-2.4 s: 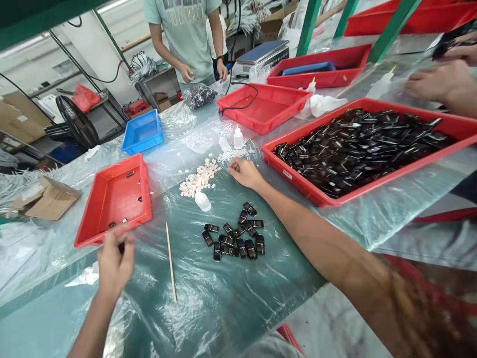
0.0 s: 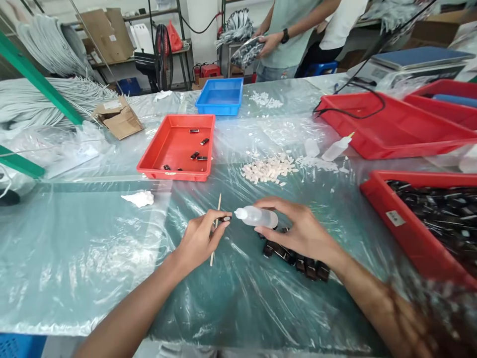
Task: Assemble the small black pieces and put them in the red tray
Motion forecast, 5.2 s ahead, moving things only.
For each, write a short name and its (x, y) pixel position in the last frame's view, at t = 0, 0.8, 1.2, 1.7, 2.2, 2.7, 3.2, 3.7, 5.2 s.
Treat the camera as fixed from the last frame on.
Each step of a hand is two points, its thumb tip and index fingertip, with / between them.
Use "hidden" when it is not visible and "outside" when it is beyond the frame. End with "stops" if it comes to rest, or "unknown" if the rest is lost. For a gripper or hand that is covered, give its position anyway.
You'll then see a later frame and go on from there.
translucent glue bottle: (257, 217) (260, 224) (261, 226) (260, 224) (272, 211) (267, 206) (260, 222) (255, 230) (261, 230)
left hand: (226, 224)/(228, 216) (225, 222)/(232, 219) (225, 222)/(232, 220) (226, 222)/(231, 217) (225, 219)/(222, 220) (232, 225)/(225, 219) (220, 224)/(224, 216) (224, 225)/(229, 220) (226, 224)/(225, 226)
right hand: (257, 225)/(254, 212) (261, 229)/(252, 219) (263, 231)/(251, 216) (262, 232)/(252, 216) (270, 218)/(273, 204) (267, 215)/(270, 199) (260, 226)/(264, 214) (263, 236)/(257, 231) (262, 236)/(265, 220)

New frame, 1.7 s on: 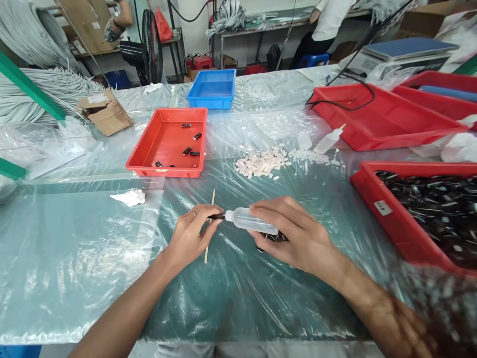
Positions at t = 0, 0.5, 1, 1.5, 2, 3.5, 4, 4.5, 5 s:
small black plastic piece: (216, 216) (213, 216) (215, 217) (212, 217) (214, 219) (213, 224) stops
translucent glue bottle: (253, 221) (266, 206) (262, 201) (256, 217) (250, 226) (255, 226) (254, 228) (259, 225) (255, 189)
left hand: (219, 219)/(225, 214) (218, 216)/(215, 218) (225, 222)/(218, 216) (213, 221)/(217, 213) (217, 222)/(222, 217) (219, 222)/(218, 223) (212, 221)/(221, 226) (217, 223)/(222, 224) (217, 225)/(217, 225)
right hand: (256, 228)/(244, 213) (263, 214)/(266, 200) (260, 211)/(263, 194) (253, 223)/(257, 210) (256, 232)/(249, 227) (255, 232)/(258, 216) (257, 232)/(250, 221) (263, 227)/(262, 213) (254, 196)/(255, 182)

